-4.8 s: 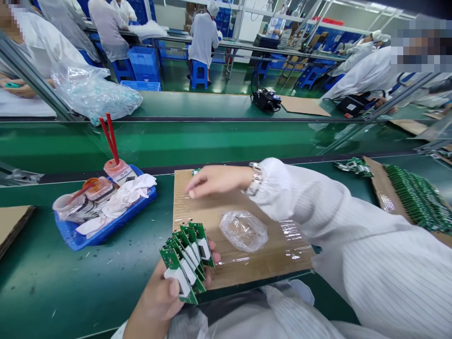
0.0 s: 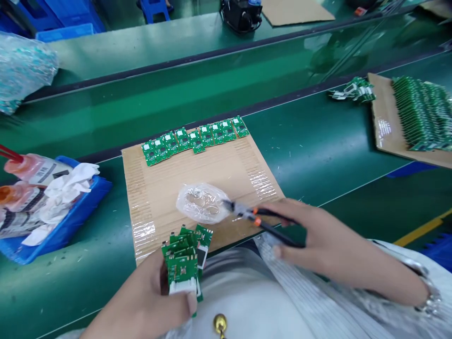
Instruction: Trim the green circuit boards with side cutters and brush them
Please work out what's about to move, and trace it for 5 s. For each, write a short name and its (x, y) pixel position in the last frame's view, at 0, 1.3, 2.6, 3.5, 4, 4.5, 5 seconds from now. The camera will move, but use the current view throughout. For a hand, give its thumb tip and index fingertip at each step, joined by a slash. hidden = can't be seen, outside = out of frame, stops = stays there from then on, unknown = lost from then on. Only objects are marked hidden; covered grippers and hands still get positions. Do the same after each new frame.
stack of green circuit boards: (185, 264) hidden (134, 285) hidden hidden hidden (178, 262)
side cutters with black and orange handles: (254, 217) hidden (293, 162) stops
green circuit board: (203, 247) (127, 158) (135, 156) stops
green circuit board: hidden hidden (125, 271) (249, 153) (245, 144) (250, 146) (250, 146)
right hand: (270, 232)/(255, 203) (128, 150)/(137, 155) (153, 282)/(134, 256) (240, 141)/(247, 141) (245, 151)/(251, 142) (208, 230)/(191, 187) (189, 275)/(184, 231)

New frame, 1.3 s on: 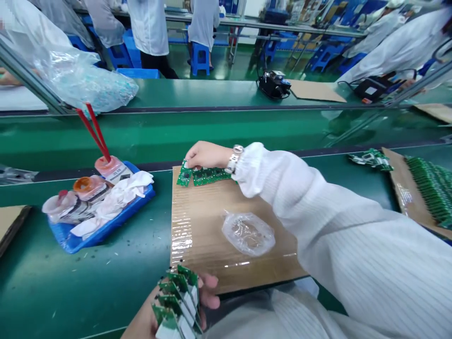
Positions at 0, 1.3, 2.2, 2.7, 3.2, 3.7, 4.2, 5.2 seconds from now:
stack of green circuit boards: hidden (197, 297) hidden hidden hidden (247, 283) (238, 262) (262, 278)
green circuit board: hidden (228, 274) (287, 192) (284, 184) (297, 188) stops
green circuit board: hidden hidden hidden hidden hidden (328, 268) (290, 193) (289, 191)
right hand: (189, 167)/(194, 172) (229, 296)/(212, 265) (278, 180)/(283, 181) (281, 190)/(287, 183) (281, 256)/(254, 213) (279, 294)/(253, 252) (270, 183)/(275, 184) (284, 278)/(248, 244)

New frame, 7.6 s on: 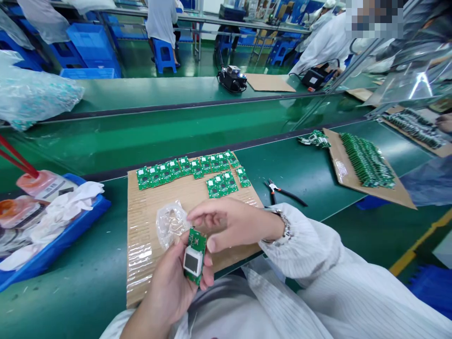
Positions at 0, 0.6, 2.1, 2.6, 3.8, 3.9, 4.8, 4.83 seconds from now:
green circuit board: (142, 178) (142, 178) (142, 178) (142, 178) (142, 178) (143, 178) (153, 179) (153, 179)
green circuit board: (194, 256) (202, 220) (202, 195) stops
left hand: (191, 238)/(202, 243) (187, 243)/(211, 249) (179, 180)/(177, 162) (179, 182)/(176, 162) (189, 180)/(183, 158) (182, 180)/(177, 156) (156, 189)/(157, 161) (156, 189)/(158, 161)
right hand: (199, 245)/(188, 220) (200, 207)/(202, 197) (189, 182)/(181, 159) (188, 184)/(179, 161) (197, 178)/(184, 150) (206, 172)/(194, 144) (231, 166)/(223, 151) (231, 165)/(223, 151)

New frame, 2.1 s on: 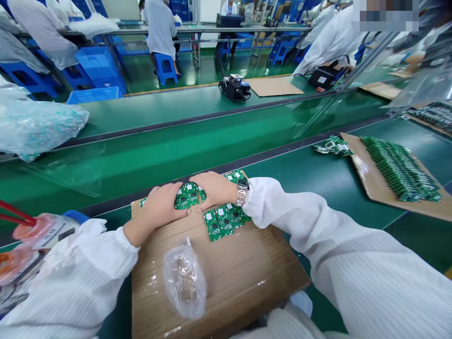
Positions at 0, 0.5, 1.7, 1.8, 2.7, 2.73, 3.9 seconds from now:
row of green circuit boards: (192, 194) (191, 197) (197, 195) (197, 193) (203, 192) stops
green circuit board: (147, 208) (147, 208) (147, 208) (148, 208) (158, 209) (159, 209) (155, 207)
left hand: (187, 208)/(184, 186) (187, 211)/(182, 187) (197, 208)/(189, 182) (190, 209)/(183, 181) (162, 219)/(163, 187) (162, 219)/(163, 187) (160, 218)/(158, 190)
right hand: (197, 210)/(188, 183) (197, 212)/(185, 186) (206, 206)/(191, 175) (215, 198)/(201, 167) (242, 187)/(232, 170) stops

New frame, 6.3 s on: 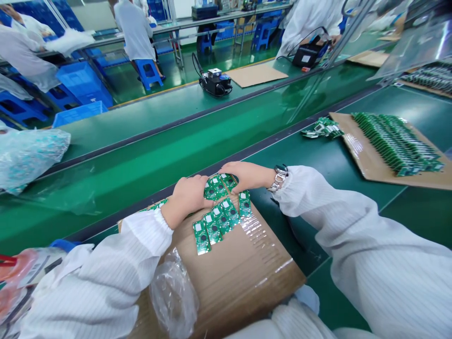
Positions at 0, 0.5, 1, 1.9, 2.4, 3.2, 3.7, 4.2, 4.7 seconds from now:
row of green circuit boards: (210, 190) (207, 191) (184, 204) stops
green circuit board: (201, 236) (201, 236) (202, 234) (208, 226) (210, 222) hidden hidden hidden hidden
left hand: (214, 197)/(207, 184) (213, 200)/(203, 184) (202, 236)/(199, 209) (209, 239)/(204, 215) (215, 241)/(213, 217) outside outside outside outside
right hand: (233, 192)/(217, 175) (229, 194)/(215, 176) (243, 205)/(233, 177) (245, 215)/(227, 198) (244, 218)/(230, 201) (155, 292)/(149, 276) outside outside outside

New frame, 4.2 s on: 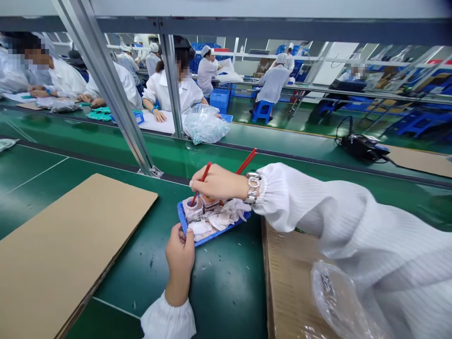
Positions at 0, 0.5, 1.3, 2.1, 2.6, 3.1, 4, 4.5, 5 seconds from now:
red-handled brush: (201, 185) (212, 177) (209, 175) (209, 169) (210, 171) (242, 173) (304, 162) outside outside
left hand: (189, 226)/(184, 225) (187, 221)/(185, 223) (186, 221)/(183, 222) (184, 220)/(182, 221) (184, 217)/(182, 217) (176, 219)/(172, 217) (193, 236)/(187, 235) (347, 219)/(338, 212) (355, 231)/(348, 211)
right hand: (192, 183)/(203, 193) (204, 176)/(210, 188) (201, 177)/(209, 187) (201, 167)/(203, 178) (202, 172)/(205, 183) (234, 167)/(233, 177) (328, 148)/(335, 163) outside outside

